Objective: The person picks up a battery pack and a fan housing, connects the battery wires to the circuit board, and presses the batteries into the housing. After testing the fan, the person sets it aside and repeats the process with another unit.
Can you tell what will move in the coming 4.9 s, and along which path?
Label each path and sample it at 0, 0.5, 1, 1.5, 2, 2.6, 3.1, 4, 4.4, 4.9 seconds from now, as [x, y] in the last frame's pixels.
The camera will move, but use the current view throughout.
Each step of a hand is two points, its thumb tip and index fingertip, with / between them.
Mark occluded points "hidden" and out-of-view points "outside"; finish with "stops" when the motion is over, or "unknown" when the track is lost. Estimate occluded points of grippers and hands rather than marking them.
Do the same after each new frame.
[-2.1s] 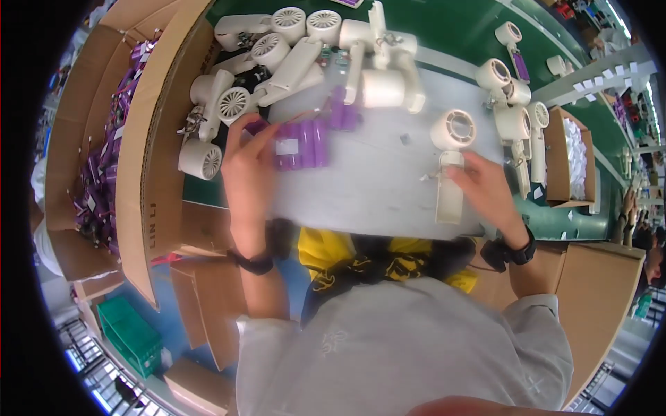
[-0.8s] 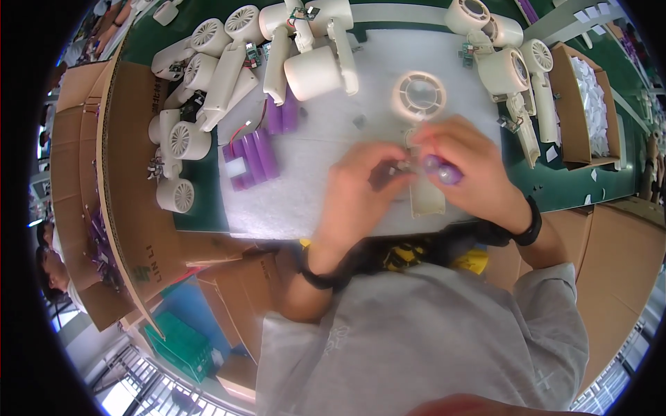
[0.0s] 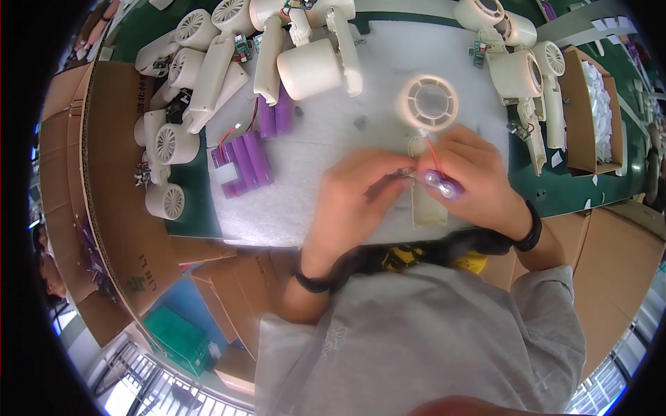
white handheld fan housing: [428, 144] [427, 145] [430, 142] [423, 158] [427, 167] stops
purple battery pack: [442, 184] [443, 192] [457, 180] [477, 169] [467, 196] hidden hidden [462, 196] [462, 191] [458, 192]
left hand: [397, 187]/[408, 164] [393, 182]/[417, 172] [402, 183]/[424, 167] [400, 194]/[406, 171] [418, 198]/[420, 185] [412, 206]/[419, 179] [408, 208]/[415, 179] [408, 198]/[409, 172] [402, 196]/[422, 163] [404, 192]/[417, 168]
right hand: [424, 174]/[426, 168] [426, 181]/[430, 172] [433, 182]/[440, 165] [444, 177]/[445, 169] [435, 194]/[433, 186] [435, 193]/[426, 183] [434, 194]/[425, 182] [432, 193]/[436, 187] [434, 188]/[433, 165] [432, 188]/[431, 166]

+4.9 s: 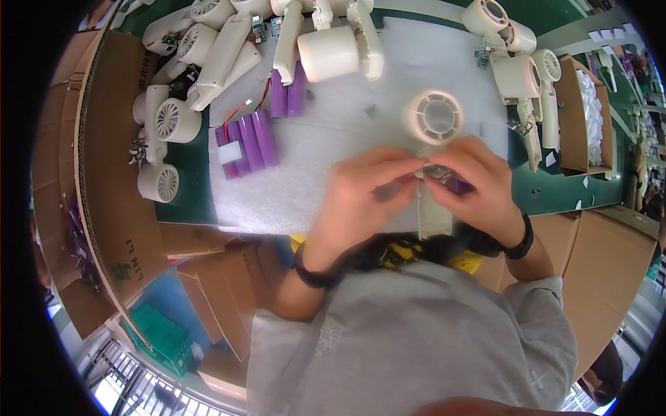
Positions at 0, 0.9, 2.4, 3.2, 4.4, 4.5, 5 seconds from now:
white handheld fan housing: [434, 158] [434, 164] [429, 162] [428, 162] [419, 154] stops
purple battery pack: [458, 184] [457, 189] [468, 191] [458, 197] [473, 194] [472, 194] [461, 179]
right hand: [432, 181]/[434, 158] [432, 187]/[426, 159] [437, 181]/[441, 169] [433, 181]/[436, 171] [469, 201]/[458, 171] [473, 189]/[460, 170] [471, 192]/[474, 182]

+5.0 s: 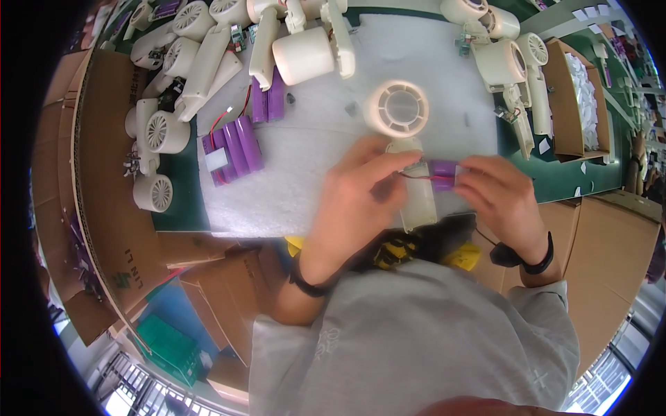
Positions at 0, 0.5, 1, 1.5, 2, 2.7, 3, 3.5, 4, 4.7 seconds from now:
white handheld fan housing: [406, 151] [395, 153] [395, 156] [388, 154] [387, 152] [400, 147] [399, 149] [401, 149] stops
purple battery pack: [452, 175] [440, 176] [438, 178] [440, 177] [441, 176] [447, 217] [453, 219] [454, 209] [419, 207] [420, 201]
left hand: [396, 182]/[415, 154] [385, 181]/[403, 156] [383, 184]/[402, 157] [378, 181]/[395, 157] [374, 177]/[394, 152] [395, 180]/[408, 146] [396, 179]/[407, 149] [396, 176]/[410, 148] [395, 179]/[413, 147] [389, 179]/[412, 148]
right hand: [464, 187]/[466, 177] [454, 196]/[455, 185] [453, 198]/[454, 191] [463, 189]/[462, 177] [484, 171]/[490, 142] [458, 231]/[421, 168] [469, 268]/[421, 182] [464, 251]/[434, 168] [426, 231]/[416, 181] [432, 232]/[433, 204]

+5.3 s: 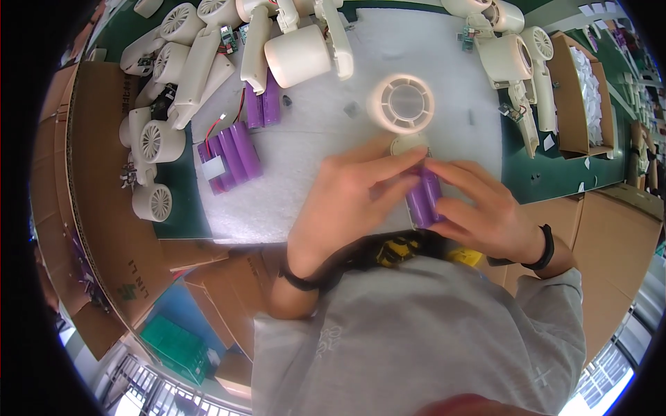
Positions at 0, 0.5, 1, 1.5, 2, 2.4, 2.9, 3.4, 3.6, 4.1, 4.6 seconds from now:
white handheld fan housing: [411, 146] [411, 146] [416, 151] [415, 47] outside outside stops
purple battery pack: [424, 198] [426, 191] [428, 204] [394, 78] outside outside stops
left hand: [409, 185]/[418, 148] [413, 198]/[419, 147] [412, 199]/[422, 149] [413, 180]/[411, 130] [425, 190]/[430, 164] [431, 203]/[437, 176] [440, 206]/[444, 180] [443, 205]/[447, 183] [448, 208]/[452, 185] [444, 203]/[448, 182] [428, 185]/[434, 166]
right hand: [438, 223]/[444, 205] [433, 223]/[417, 171] [434, 227]/[421, 180] [430, 129]/[422, 71] outside outside outside outside outside unknown

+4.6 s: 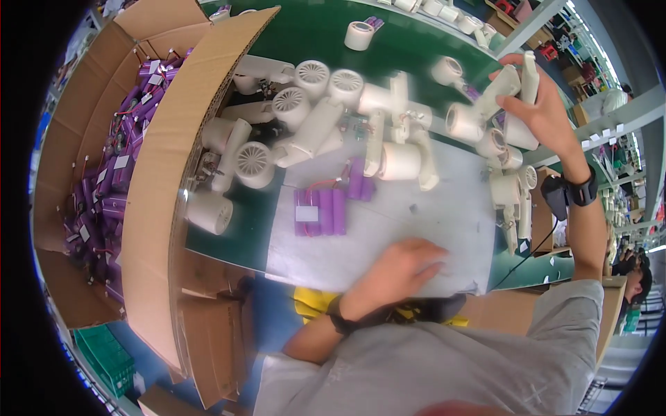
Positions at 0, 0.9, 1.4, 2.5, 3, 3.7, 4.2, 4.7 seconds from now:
purple battery pack: [307, 212] [307, 212] [307, 212] [476, 282] [473, 269] [463, 270] [471, 273] [482, 256]
white handheld fan housing: [526, 104] [475, 136] [461, 233] [459, 239] [447, 240] stops
white handheld fan housing: [482, 108] [439, 166] stops
left hand: [437, 267]/[444, 253] [435, 256]/[443, 245] [343, 217]/[343, 199] [444, 283]/[452, 273] [418, 263]/[430, 246] [422, 272]/[435, 254] [425, 276]/[442, 265] [422, 267]/[445, 251]
right hand: [501, 99]/[497, 66] [454, 105]/[453, 108] [463, 248]/[446, 241] [447, 295]/[457, 261] [447, 263]/[462, 264] [440, 269]/[446, 260] [445, 277]/[451, 259] [462, 260]/[464, 243]

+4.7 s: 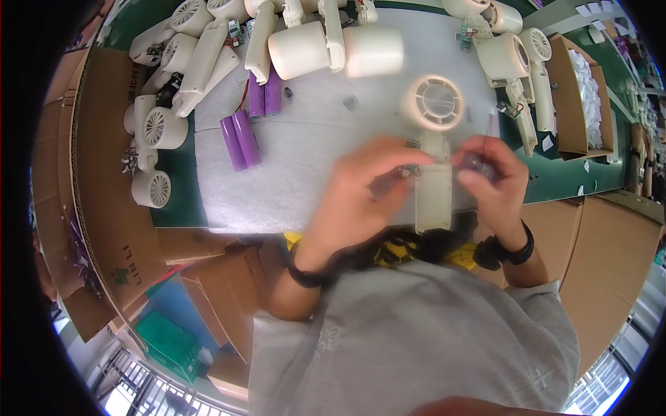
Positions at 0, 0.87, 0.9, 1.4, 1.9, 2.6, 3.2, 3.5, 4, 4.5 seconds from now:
purple battery pack: [479, 167] hidden hidden hidden [474, 193] [457, 189] [455, 188] [453, 188] [466, 182] [462, 188]
left hand: [401, 184]/[426, 161] [413, 193]/[424, 167] [415, 193]/[425, 165] [409, 193]/[414, 154] [410, 191]/[412, 159] [404, 187]/[425, 150] [403, 185]/[421, 163] [402, 185]/[420, 166] [408, 178]/[421, 144] [409, 187]/[421, 145]
right hand: [459, 170]/[460, 145] [438, 185]/[435, 176] [438, 184]/[436, 175] [443, 186]/[435, 175] [444, 188]/[436, 178] [427, 178]/[427, 148] [435, 182]/[428, 158] [433, 181]/[427, 158] [434, 167]/[438, 150] [433, 176]/[435, 163]

